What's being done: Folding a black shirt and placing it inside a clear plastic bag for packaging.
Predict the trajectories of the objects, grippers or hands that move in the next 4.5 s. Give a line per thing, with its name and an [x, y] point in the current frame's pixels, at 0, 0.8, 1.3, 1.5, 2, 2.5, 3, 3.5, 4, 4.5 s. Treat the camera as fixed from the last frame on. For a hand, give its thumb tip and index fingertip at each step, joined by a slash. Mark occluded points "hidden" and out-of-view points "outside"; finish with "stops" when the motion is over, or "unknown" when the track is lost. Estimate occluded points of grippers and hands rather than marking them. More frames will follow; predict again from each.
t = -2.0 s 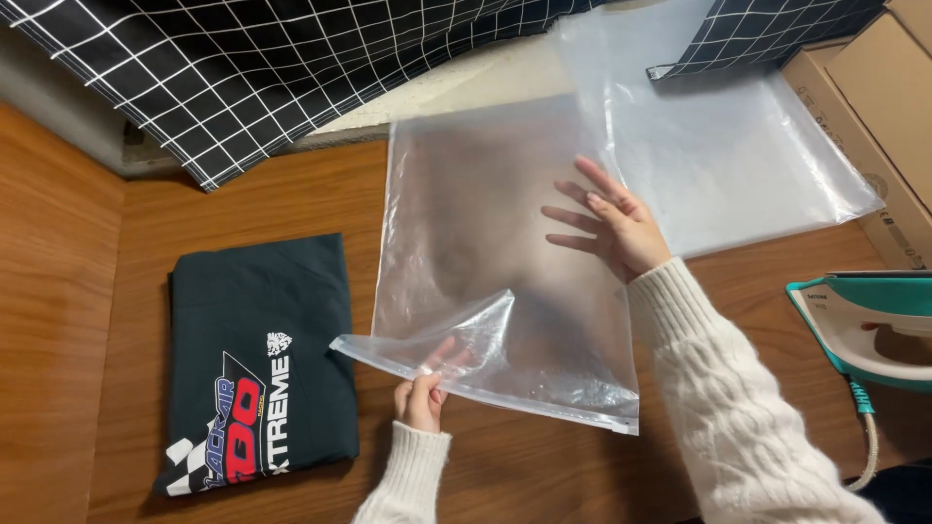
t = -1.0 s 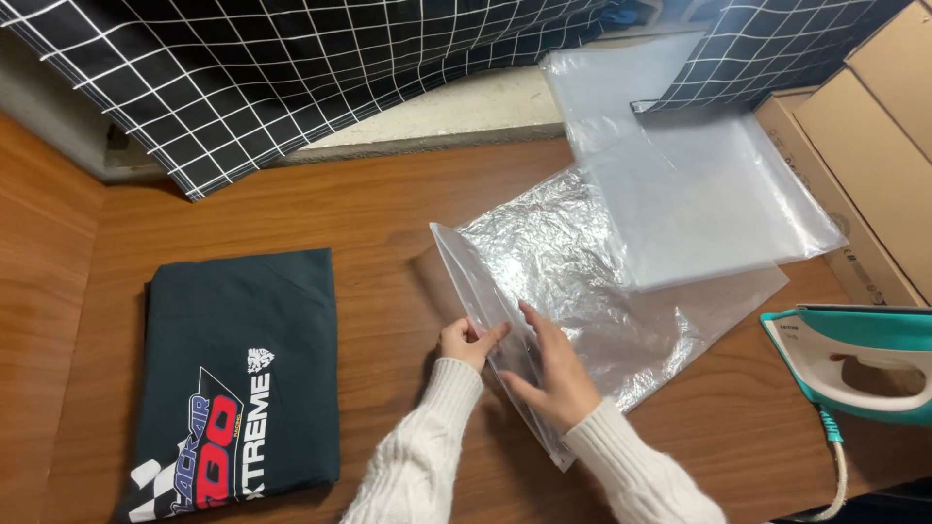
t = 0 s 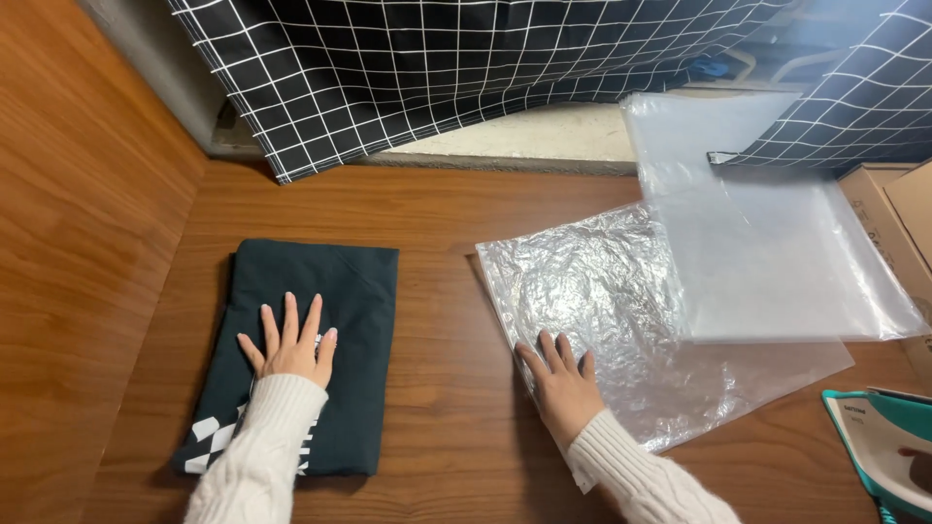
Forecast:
folded black printed shirt: [301, 357] [385, 400] [403, 396] [427, 387] [456, 358] [459, 364] [461, 360] [470, 361] stops
clear plastic zip bag: [641, 323] [642, 327] [640, 326] [644, 324] [654, 312] [655, 317] [653, 319] [660, 317] [662, 315] [652, 311]
left hand: [330, 332]/[316, 298] [463, 327]/[443, 308] [476, 302]/[458, 300] [490, 286]/[469, 293] [478, 245]/[465, 262] [534, 487]/[546, 397] [526, 422]/[540, 429] [555, 417]/[548, 437] [538, 467]/[569, 417] [538, 417]/[546, 434]
right hand: [548, 385]/[521, 345] [550, 379]/[534, 337] [550, 381]/[534, 340] [556, 374]/[538, 338] [562, 394]/[544, 342] [567, 461]/[575, 400] [573, 454]/[586, 467] [593, 454]/[600, 464] [586, 447]/[598, 457] [585, 445]/[607, 425]

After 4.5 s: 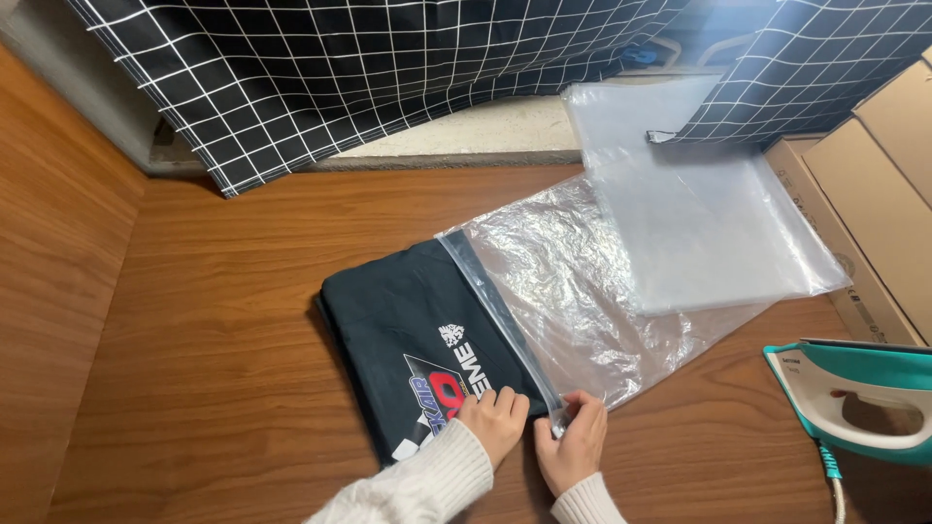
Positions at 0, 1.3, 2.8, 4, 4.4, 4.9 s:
folded black printed shirt: [433, 354] [437, 365] [478, 380] [501, 336] [515, 345] [524, 343]
clear plastic zip bag: [600, 288] [602, 303] [620, 322] [589, 289] [589, 295] [594, 289]
left hand: [500, 401]/[508, 416] [386, 389]/[355, 394] [461, 451]/[458, 445] [453, 286]/[440, 305] [467, 360]/[463, 361] [495, 381]/[487, 361]
right hand: [549, 423]/[568, 402] [520, 391]/[532, 380] [526, 389]/[540, 385] [467, 272]/[475, 272] [540, 374]/[557, 366] [564, 380]/[573, 371]

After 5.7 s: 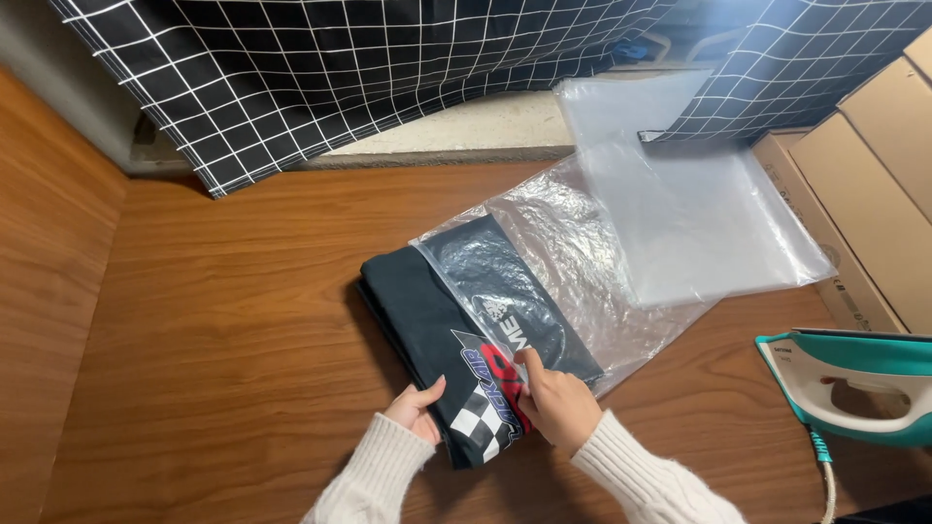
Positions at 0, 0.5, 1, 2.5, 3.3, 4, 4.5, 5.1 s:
folded black printed shirt: [478, 335] [500, 314] [500, 355] [527, 336] [534, 344] [537, 338] [543, 336] [545, 342]
clear plastic zip bag: [561, 284] [578, 282] [583, 314] [591, 292] [596, 299] [581, 299] [583, 303] [585, 310]
left hand: [446, 380]/[439, 374] [480, 354]/[474, 355] [438, 369]/[438, 362] [447, 274]/[425, 300] [471, 293]/[435, 288] [468, 300]/[460, 311] [492, 371]/[473, 372] [521, 383]/[498, 386]
right hand: [527, 387]/[523, 366] [530, 383]/[514, 351] [496, 370]/[498, 351] [478, 288]/[467, 272] [481, 266]/[484, 262] [474, 325]/[480, 307] [540, 398]/[534, 379] [545, 403]/[543, 385]

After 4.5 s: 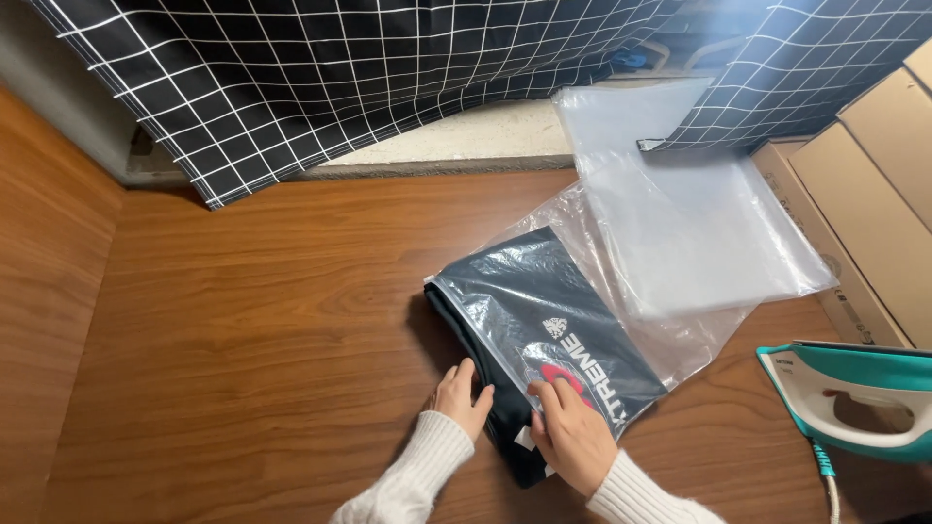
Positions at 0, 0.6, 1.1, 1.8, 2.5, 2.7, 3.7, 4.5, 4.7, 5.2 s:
folded black printed shirt: [542, 349] [544, 356] [515, 358] [532, 324] [523, 355] [555, 334] [504, 349] [567, 316] [584, 317] [591, 319]
clear plastic zip bag: [582, 317] [584, 324] [569, 324] [572, 328] [568, 354] [577, 344] [511, 345] [517, 341] [523, 339] [525, 338]
left hand: [490, 386]/[471, 387] [520, 398]/[497, 400] [471, 394]/[468, 390] [492, 390]/[473, 374] [487, 391]/[465, 410] [520, 359]/[471, 361] [462, 395]/[466, 406] [520, 340]/[498, 347] [524, 343]/[522, 337] [507, 317]/[500, 325]
right hand: [539, 414]/[532, 394] [544, 419]/[541, 401] [522, 446]/[497, 387] [508, 442]/[494, 389] [546, 327]/[557, 291] [548, 319]/[561, 284] [493, 314]/[507, 279] [672, 275]/[676, 269] [667, 282]/[669, 284] [668, 276]/[666, 280]

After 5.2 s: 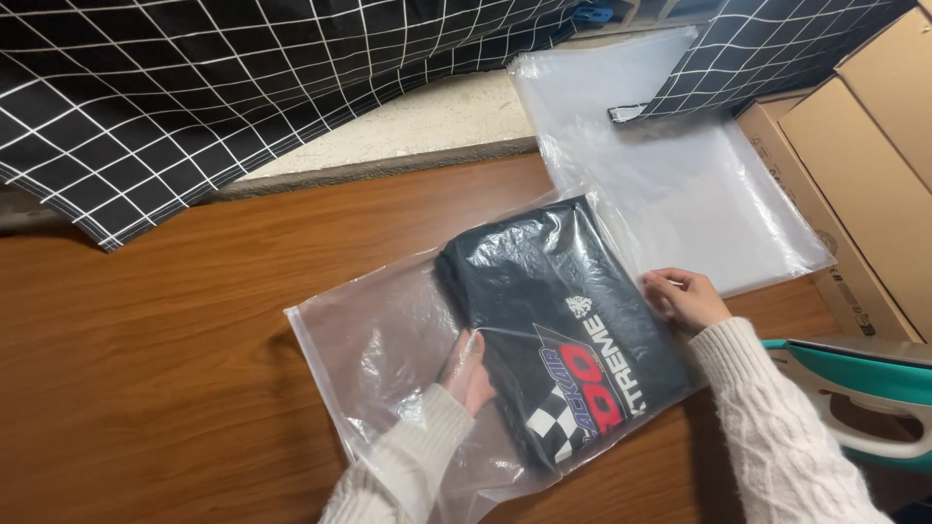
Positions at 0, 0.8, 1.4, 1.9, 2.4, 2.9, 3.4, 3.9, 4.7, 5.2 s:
folded black printed shirt: [565, 332] [533, 349] [484, 365] [462, 350] [441, 295] [446, 296] [453, 304] [456, 312] stops
clear plastic zip bag: [495, 357] [477, 380] [424, 418] [407, 412] [430, 355] [435, 353] [439, 362] [442, 372] [446, 376] [448, 387]
left hand: [471, 338]/[468, 339] [436, 421]/[436, 374] [385, 496]/[381, 420] [357, 517]/[367, 418] outside/[375, 473] outside/[476, 499] outside/[557, 520] outside outside outside
right hand: [648, 277]/[646, 280] [572, 318]/[572, 298] [586, 433]/[616, 394] [526, 441]/[535, 456] [558, 361]/[558, 377] [575, 381]/[563, 404] [578, 377]/[582, 399] outside outside outside

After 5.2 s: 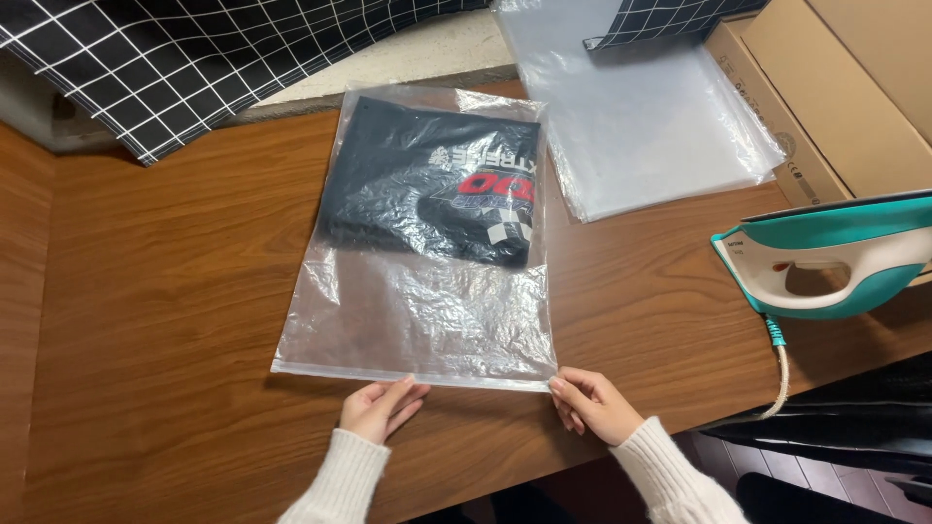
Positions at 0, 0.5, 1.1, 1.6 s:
folded black printed shirt: [431, 183] [431, 183] [432, 192] [455, 184]
clear plastic zip bag: [425, 240] [433, 243] [445, 259] [476, 253]
left hand: [413, 383]/[413, 380] [296, 384]/[301, 384] [332, 296]/[328, 293] [395, 280]/[359, 278]
right hand: [551, 381]/[569, 409] [570, 379]/[589, 407] [562, 264]/[558, 264] [577, 220]/[580, 211]

